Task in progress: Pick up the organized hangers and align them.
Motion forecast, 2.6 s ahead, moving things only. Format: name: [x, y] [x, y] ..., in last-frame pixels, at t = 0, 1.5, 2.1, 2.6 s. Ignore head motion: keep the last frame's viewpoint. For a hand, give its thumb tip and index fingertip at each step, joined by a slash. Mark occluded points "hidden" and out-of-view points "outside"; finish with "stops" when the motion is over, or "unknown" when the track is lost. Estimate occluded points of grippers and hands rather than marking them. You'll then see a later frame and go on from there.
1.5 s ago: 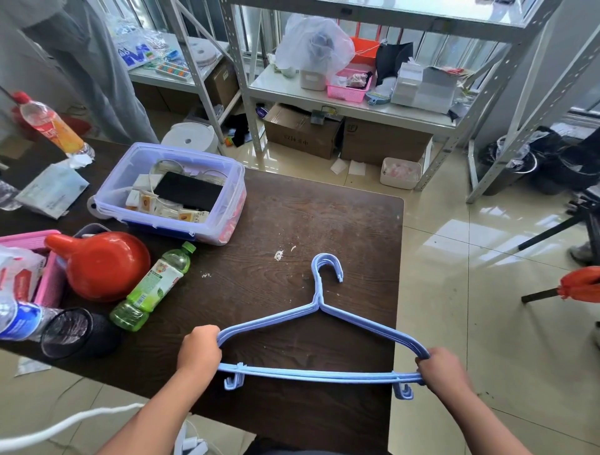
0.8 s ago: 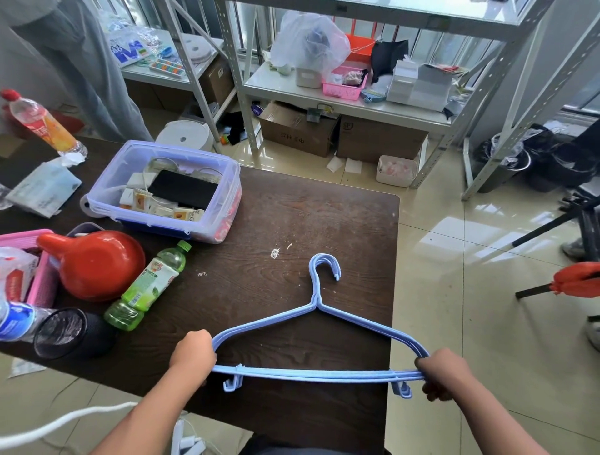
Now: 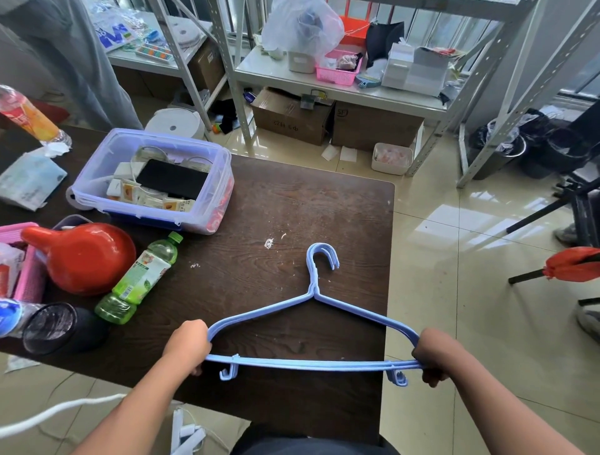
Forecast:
left hand: [203, 343]/[202, 346] [240, 332]/[234, 323] [312, 278]/[306, 278] [326, 276]/[306, 290]
right hand: [429, 355]/[427, 367] [408, 335]/[405, 342] [404, 346]/[407, 348] [395, 350]/[397, 353]

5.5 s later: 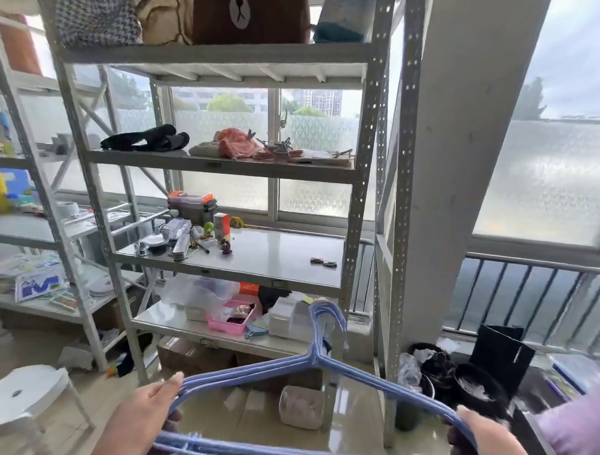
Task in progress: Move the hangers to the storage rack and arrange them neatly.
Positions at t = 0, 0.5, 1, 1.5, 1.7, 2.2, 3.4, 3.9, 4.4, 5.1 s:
stack of blue plastic hangers: [317, 360] [302, 289] [295, 255] [273, 246] [273, 246] [274, 249] stops

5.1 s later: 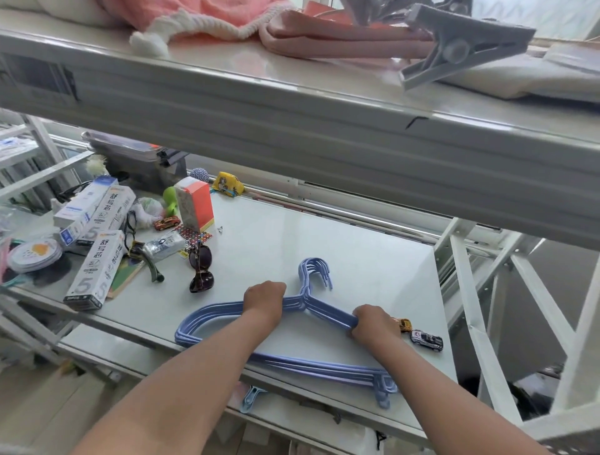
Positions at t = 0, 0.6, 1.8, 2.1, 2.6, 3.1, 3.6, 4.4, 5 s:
left hand: [264, 300]/[274, 298] [202, 335]/[200, 301] [199, 305]/[207, 315] [200, 304]/[200, 325] [207, 323]/[211, 319] [214, 315]/[204, 319] [215, 318]/[212, 319] [239, 313]/[235, 296] [311, 288]/[301, 289]
right hand: [354, 328]/[356, 328] [385, 358]/[398, 328] [413, 347]/[403, 341] [414, 347]/[407, 342] [400, 362]/[400, 365] [408, 363]/[403, 368] [396, 356]/[398, 361] [376, 339]/[378, 339] [400, 353]/[397, 354]

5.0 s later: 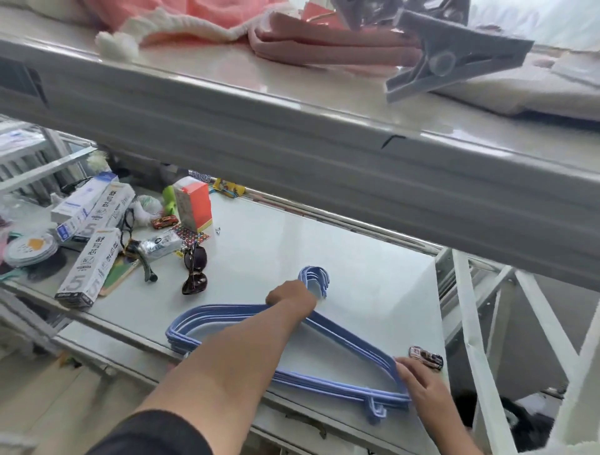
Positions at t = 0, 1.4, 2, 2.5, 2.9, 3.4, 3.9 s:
left hand: [304, 295]/[295, 295] [301, 297]/[297, 291] [204, 286]/[215, 290] [159, 328]/[181, 321] [184, 306]/[198, 310] [179, 308]/[199, 308] [177, 301]/[199, 299]
right hand: [393, 367]/[389, 368] [401, 356]/[394, 357] [404, 353]/[394, 347] [407, 363]/[392, 357] [400, 370]/[400, 359] [412, 375]/[405, 358] [407, 377]/[394, 365]

